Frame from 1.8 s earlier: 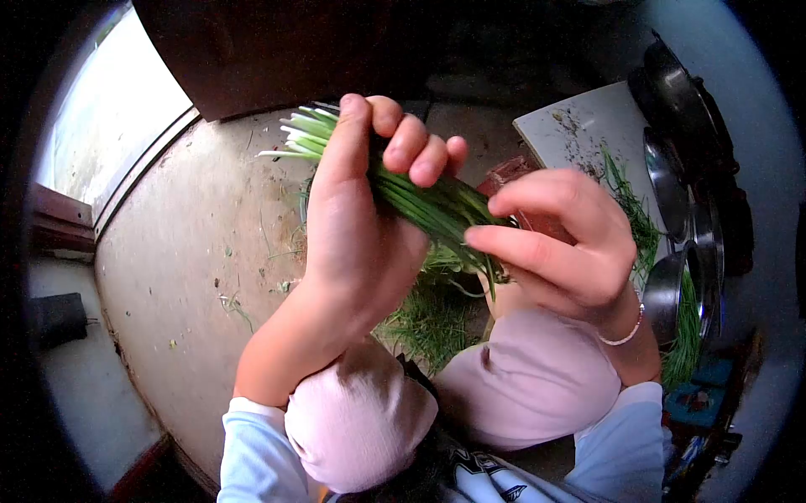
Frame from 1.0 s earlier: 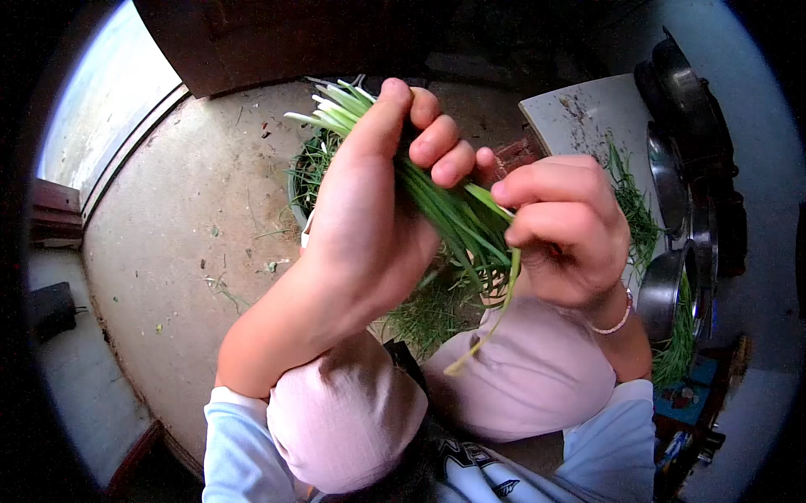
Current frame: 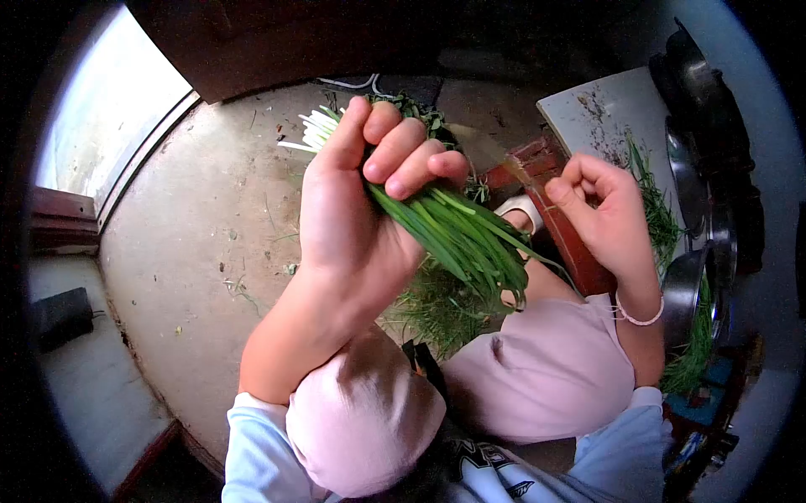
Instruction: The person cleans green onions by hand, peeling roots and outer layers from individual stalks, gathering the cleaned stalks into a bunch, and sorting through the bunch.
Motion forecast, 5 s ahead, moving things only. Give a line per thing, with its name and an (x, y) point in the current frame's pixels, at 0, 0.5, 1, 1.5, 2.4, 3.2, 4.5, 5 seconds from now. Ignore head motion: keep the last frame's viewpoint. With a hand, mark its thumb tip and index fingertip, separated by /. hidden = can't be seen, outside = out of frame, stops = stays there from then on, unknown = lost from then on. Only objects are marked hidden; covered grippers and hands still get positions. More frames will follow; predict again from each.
bunch of green onions: (422, 207) (427, 213) (417, 224) (381, 210) (351, 227) (459, 168) (428, 241) (430, 255)
left hand: (359, 93)/(362, 136) (345, 95)/(334, 142) (341, 99)/(330, 141) (291, 98)/(276, 142) (163, 159)/(186, 216) (385, 310)/(416, 296) (381, 223)/(367, 208) (338, 226)/(338, 214)
right hand: (551, 185)/(556, 191) (562, 228)/(563, 206) (502, 335)/(497, 331) (571, 185)/(567, 182) (614, 170)/(601, 172) (442, 217)/(439, 231) (410, 263)/(413, 282) (405, 292)/(408, 279)

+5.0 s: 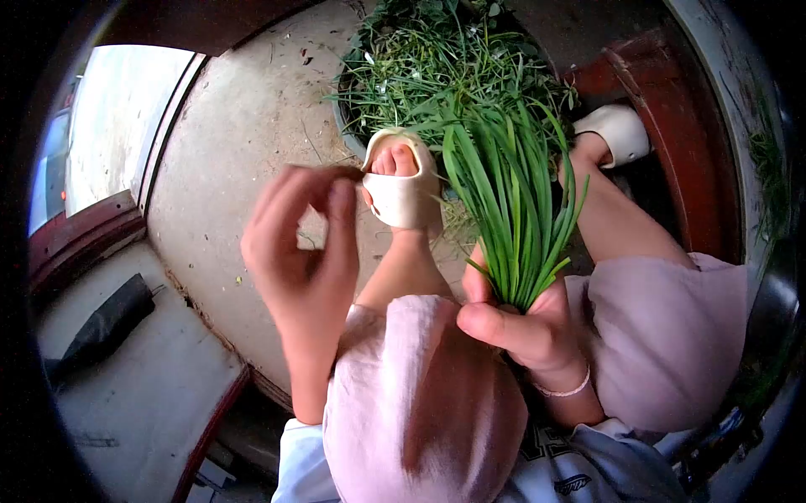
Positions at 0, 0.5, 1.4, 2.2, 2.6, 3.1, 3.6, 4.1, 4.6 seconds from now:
bunch of green onions: (516, 233) (506, 225) (469, 219) (457, 217) (454, 218) (452, 226) (425, 234) (410, 227) (421, 202)
left hand: (344, 189)/(338, 169) (463, 279)/(469, 263) (430, 282)/(394, 223) (381, 214)/(366, 213) (362, 207)/(350, 211) (255, 172)/(281, 175) (354, 190)/(358, 178) (259, 167)/(289, 149) (235, 177)/(272, 156)
right hand: (468, 309)/(476, 278) (457, 317)/(452, 278) (435, 305)/(427, 273) (431, 289)/(428, 260) (427, 287)/(423, 264) (437, 293)/(433, 267) (460, 279)/(456, 268) (441, 267)/(447, 244) (443, 237)/(451, 229)

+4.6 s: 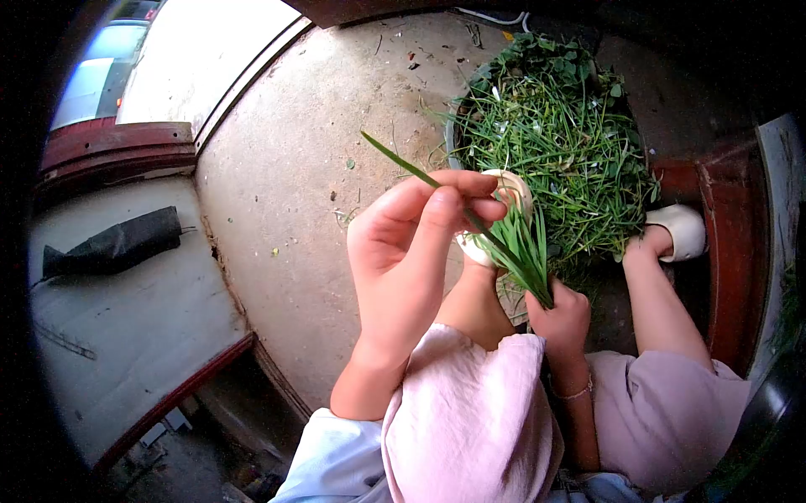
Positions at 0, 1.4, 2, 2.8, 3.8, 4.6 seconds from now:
bunch of green onions: (523, 251) (562, 282) (556, 291) (539, 279) (527, 273) (525, 276)
left hand: (450, 188)/(480, 182) (461, 236)/(474, 209) (512, 302)/(505, 288) (518, 406)/(516, 402) (498, 323)/(470, 284) (479, 301)/(468, 280)
right hand: (533, 289)/(541, 283) (579, 310)/(602, 296) (565, 293)/(588, 295) (559, 308)/(583, 297) (542, 309)/(566, 295) (521, 310)/(553, 304)

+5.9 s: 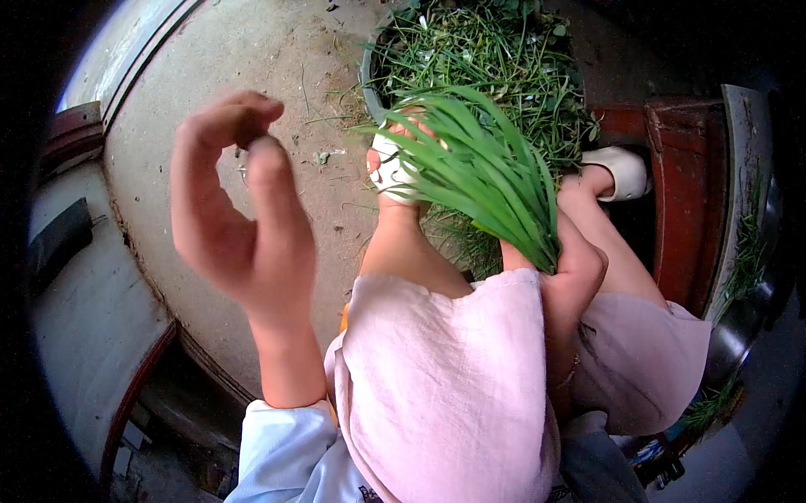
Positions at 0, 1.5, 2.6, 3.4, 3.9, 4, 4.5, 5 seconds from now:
bunch of green onions: (497, 189) (776, 271) hidden (760, 308) (712, 346) (702, 348) (693, 352) (680, 363)
left hand: (261, 129)/(264, 119) (457, 280)/(475, 308) (710, 411)/(734, 383) (731, 404)/(734, 381) (646, 380)/(642, 381) (624, 370)/(633, 369) (558, 414)/(660, 395) (652, 425)/(675, 394)
right hand: (488, 235)/(517, 208) (708, 396)/(678, 372) (704, 478)/(677, 440) (684, 459)/(658, 424) (652, 485)/(642, 444) (655, 481)/(644, 440) (667, 441)/(655, 400) (640, 406)/(622, 353)

